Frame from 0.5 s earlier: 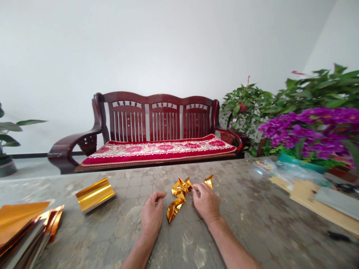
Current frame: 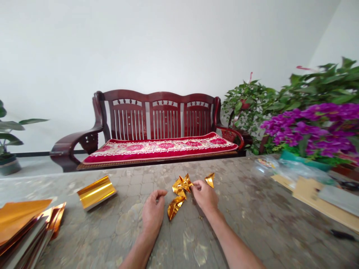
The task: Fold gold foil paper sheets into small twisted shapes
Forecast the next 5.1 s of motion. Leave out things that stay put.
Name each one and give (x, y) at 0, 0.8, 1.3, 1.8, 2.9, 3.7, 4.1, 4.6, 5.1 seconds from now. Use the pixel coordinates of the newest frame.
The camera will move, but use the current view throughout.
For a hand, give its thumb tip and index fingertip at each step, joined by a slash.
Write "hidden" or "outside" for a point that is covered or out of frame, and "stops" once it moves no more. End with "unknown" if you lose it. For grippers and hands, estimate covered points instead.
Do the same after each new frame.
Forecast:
left hand: (161, 198)/(166, 194) (168, 189)/(172, 187) (173, 188)/(177, 182) (170, 188)/(175, 184) (163, 184)/(167, 182) (170, 187)/(169, 181) (173, 189)/(171, 184) (171, 189)/(171, 184) (172, 186)/(175, 188)
right hand: (194, 185)/(192, 185) (198, 187)/(194, 188) (197, 187)/(193, 186) (196, 189)/(194, 184) (189, 186)/(186, 187) (187, 190)/(184, 190) (189, 190)/(190, 183) (188, 190)/(188, 182) (195, 190)/(189, 185)

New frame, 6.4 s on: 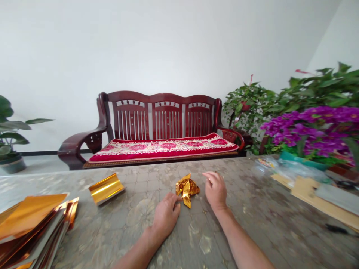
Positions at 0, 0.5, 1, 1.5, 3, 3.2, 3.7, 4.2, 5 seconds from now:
gold foil sheet with white back: (107, 189) (107, 189) (107, 189) (107, 189) (107, 189) (107, 189) (107, 189) (119, 189) (161, 235)
small twisted gold foil piece: (211, 177) (211, 177) (203, 176) (198, 181) stops
left hand: (176, 205)/(183, 202) (177, 206)/(182, 192) (177, 208)/(183, 193) (175, 207)/(182, 194) (174, 205)/(183, 198) (169, 201)/(177, 194) (150, 200)/(158, 191) (111, 204)/(118, 202) (152, 246)/(156, 251)
right hand: (210, 180)/(202, 174) (212, 179)/(214, 178) (209, 182)/(205, 180) (206, 185)/(198, 182) (205, 178)/(204, 186) (210, 176)/(206, 182) (162, 213)/(158, 215) (163, 217)/(158, 217) (171, 216)/(164, 205)

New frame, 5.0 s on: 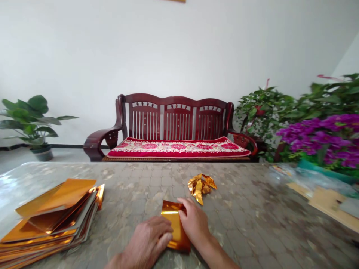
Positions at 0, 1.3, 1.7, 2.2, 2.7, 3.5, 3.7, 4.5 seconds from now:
gold foil sheet with white back: (175, 226) (168, 205) (170, 207) stops
left hand: (169, 231)/(173, 237) (161, 221)/(163, 226) (159, 221)/(158, 226) (160, 221)/(157, 225) (160, 220)/(155, 226) (159, 221)/(154, 227) (160, 221)/(156, 225) (157, 224)/(155, 228)
right hand: (184, 210)/(177, 200) (176, 217)/(172, 219) (179, 215)/(177, 219) (182, 217)/(182, 222) (185, 218)/(185, 221) (184, 217)/(187, 222) stops

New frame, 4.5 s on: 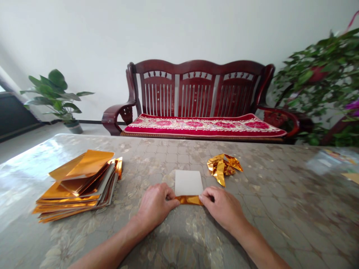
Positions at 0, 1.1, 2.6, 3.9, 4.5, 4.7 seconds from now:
left hand: (175, 200)/(173, 203) (179, 196)/(172, 202) (178, 195)/(172, 203) (185, 208)/(193, 201) (185, 211)/(192, 203) (185, 210)/(187, 207)
right hand: (203, 195)/(206, 203) (200, 194)/(207, 201) (200, 193)/(207, 200) (201, 192)/(208, 200) (194, 195)/(198, 198) (197, 196)/(199, 198)

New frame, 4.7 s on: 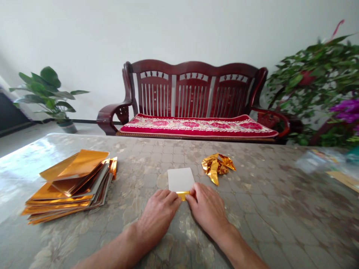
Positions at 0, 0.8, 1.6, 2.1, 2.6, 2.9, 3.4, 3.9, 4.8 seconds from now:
left hand: (178, 209)/(181, 205) (170, 199)/(172, 203) (178, 193)/(177, 197) (176, 197)/(177, 184) (177, 198)/(175, 203) (175, 196)/(172, 202) (174, 193)/(170, 198) (171, 191)/(172, 188) (171, 191)/(171, 180)
right hand: (191, 194)/(193, 196) (197, 191)/(198, 193) (188, 192)/(189, 192) (194, 191)/(188, 186) (191, 198)/(191, 202) (191, 196)/(190, 200) (192, 194)/(192, 199) (194, 194)/(192, 193) (194, 193)/(192, 194)

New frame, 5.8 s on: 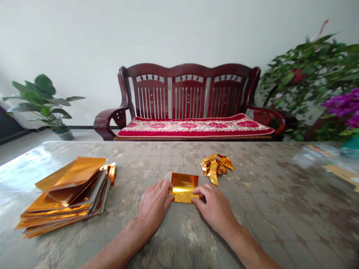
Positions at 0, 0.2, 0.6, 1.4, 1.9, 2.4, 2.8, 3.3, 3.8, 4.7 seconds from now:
gold foil sheet with white back: (185, 188) (184, 187) (184, 188) (184, 187) (184, 187) (185, 186) (184, 184) (183, 197) (174, 220) (182, 191)
left hand: (171, 193)/(171, 192) (174, 194)/(175, 197) (177, 200)/(183, 200) (171, 212)/(177, 204) (176, 208)/(184, 196) (173, 204)/(177, 199) (174, 198)/(174, 201) (173, 190)/(173, 192) (181, 191)/(185, 174) (177, 201)/(180, 197)
right hand: (195, 196)/(194, 196) (196, 196)/(195, 197) (196, 196)/(193, 195) (195, 199)/(193, 205) (205, 192)/(201, 201) (193, 202)/(191, 199) (192, 197)/(193, 201) (196, 192)/(192, 196) (193, 198)/(190, 184) (191, 201)/(189, 201)

